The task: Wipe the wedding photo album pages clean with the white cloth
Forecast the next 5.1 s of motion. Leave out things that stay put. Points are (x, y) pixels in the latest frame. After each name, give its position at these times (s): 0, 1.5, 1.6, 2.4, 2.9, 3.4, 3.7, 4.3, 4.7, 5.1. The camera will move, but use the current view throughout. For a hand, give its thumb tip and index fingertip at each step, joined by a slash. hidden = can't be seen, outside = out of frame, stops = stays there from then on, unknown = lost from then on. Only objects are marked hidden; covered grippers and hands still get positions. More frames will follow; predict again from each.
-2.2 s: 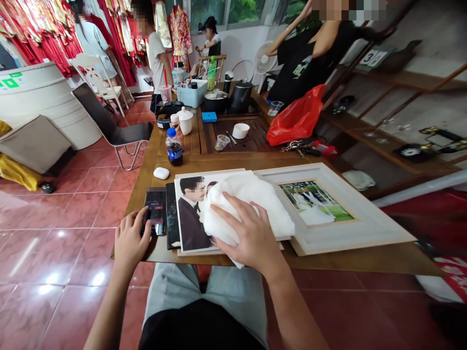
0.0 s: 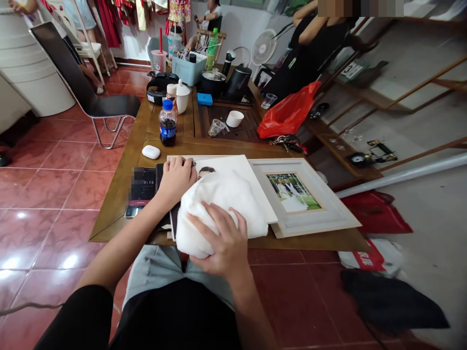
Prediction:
white cloth: (219, 209) (251, 205) (257, 204) (250, 205) (243, 201) (217, 204) (244, 193) (241, 186) (237, 184) (226, 185)
right hand: (188, 246)/(189, 215) (215, 213)/(224, 192) (222, 210)/(232, 190) (213, 213)/(226, 191) (208, 215)/(219, 192) (191, 226)/(197, 202) (222, 210)/(229, 190) (222, 211)/(221, 191) (222, 210)/(220, 192) (213, 211)/(210, 193)

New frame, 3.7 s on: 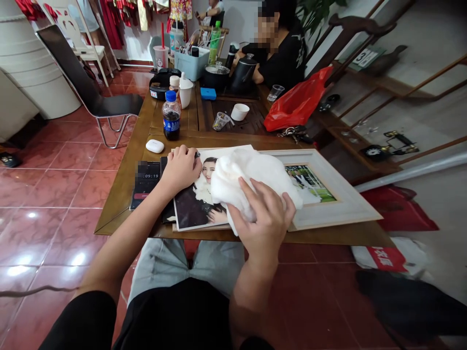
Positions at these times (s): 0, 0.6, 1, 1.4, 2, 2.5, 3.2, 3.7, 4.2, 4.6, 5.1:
white cloth: (252, 182) (249, 175) (245, 173) (233, 174) (228, 177) (224, 188) (224, 187) (222, 193) (231, 188) (243, 182) (229, 183)
right hand: (229, 201)/(236, 180) (229, 202)/(228, 180) (229, 201)/(226, 182) (219, 202)/(216, 184) (217, 208)/(213, 192) (221, 225)/(212, 209) (224, 221)/(215, 207) (216, 228)/(207, 214) (223, 224)/(214, 208) (233, 214)/(227, 199) (225, 219)/(217, 204)

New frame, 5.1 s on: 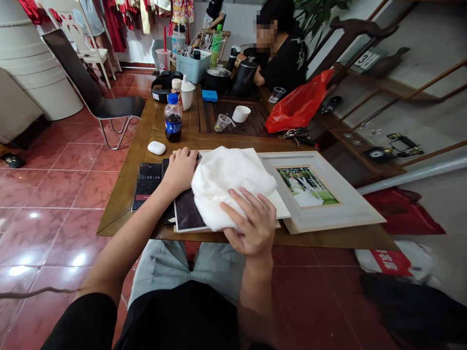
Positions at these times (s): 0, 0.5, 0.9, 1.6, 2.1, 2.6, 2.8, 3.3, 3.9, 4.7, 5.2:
white cloth: (231, 185) (220, 191) (241, 187) (260, 186) (244, 183) (242, 180) (260, 177) (250, 163) (252, 159) (235, 198) (263, 193)
right hand: (227, 221)/(219, 206) (223, 231)/(209, 216) (234, 224)/(226, 211) (240, 213)/(239, 201) (231, 214)/(227, 199) (228, 209)/(224, 191) (240, 199)/(241, 179) (229, 186)/(228, 166) (237, 179)/(234, 161) (226, 239)/(216, 221) (245, 225)/(241, 209)

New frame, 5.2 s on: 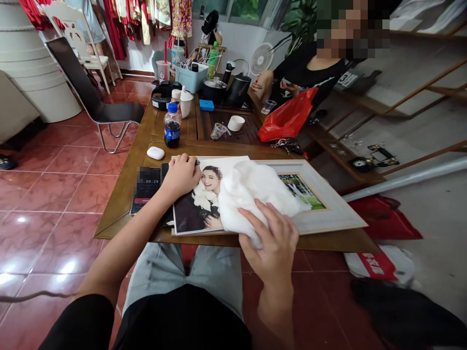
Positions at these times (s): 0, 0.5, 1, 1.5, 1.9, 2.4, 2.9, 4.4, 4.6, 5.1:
white cloth: (257, 197) (230, 193) (232, 188) (251, 182) (253, 174) (244, 166) (235, 162) (242, 196) (259, 195) (236, 195)
right hand: (241, 228)/(237, 212) (220, 227)/(213, 210) (216, 219)/(213, 201) (231, 203)/(229, 186) (239, 192)/(236, 175) (229, 186)/(226, 168) (218, 182)/(216, 162) (231, 231)/(224, 213) (240, 225)/(236, 206) (220, 227)/(216, 207)

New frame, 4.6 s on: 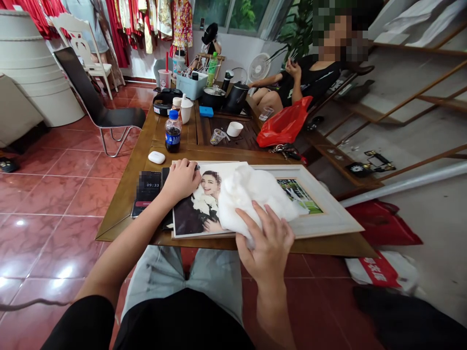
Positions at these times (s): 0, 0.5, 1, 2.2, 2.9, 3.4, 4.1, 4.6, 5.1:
white cloth: (257, 199) (235, 199) (231, 199) (246, 195) (249, 179) (230, 174) (251, 198) (244, 208) (256, 208)
right hand: (239, 229)/(235, 209) (219, 230)/(216, 211) (208, 231)/(207, 210) (228, 219)/(227, 203) (230, 198)/(229, 180) (221, 180)/(225, 157) (232, 209)/(224, 189) (215, 245)/(217, 211) (229, 228)/(229, 205)

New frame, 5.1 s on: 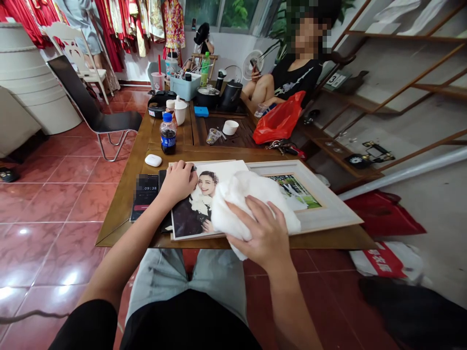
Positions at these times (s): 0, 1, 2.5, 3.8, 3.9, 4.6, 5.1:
white cloth: (252, 206) (261, 206) (241, 199) (226, 178) (227, 177) (249, 200) (246, 207)
left hand: (194, 172)/(193, 168) (195, 173)/(193, 169) (194, 172)/(193, 168) (192, 173)/(195, 167) (191, 172)/(194, 167) (193, 174)/(186, 172) (188, 180)/(176, 181)
right hand: (227, 228)/(225, 205) (235, 222)/(237, 202) (215, 216)/(217, 194) (202, 189)/(203, 170) (204, 188)/(205, 169) (227, 210)/(228, 190) (223, 219)/(223, 196)

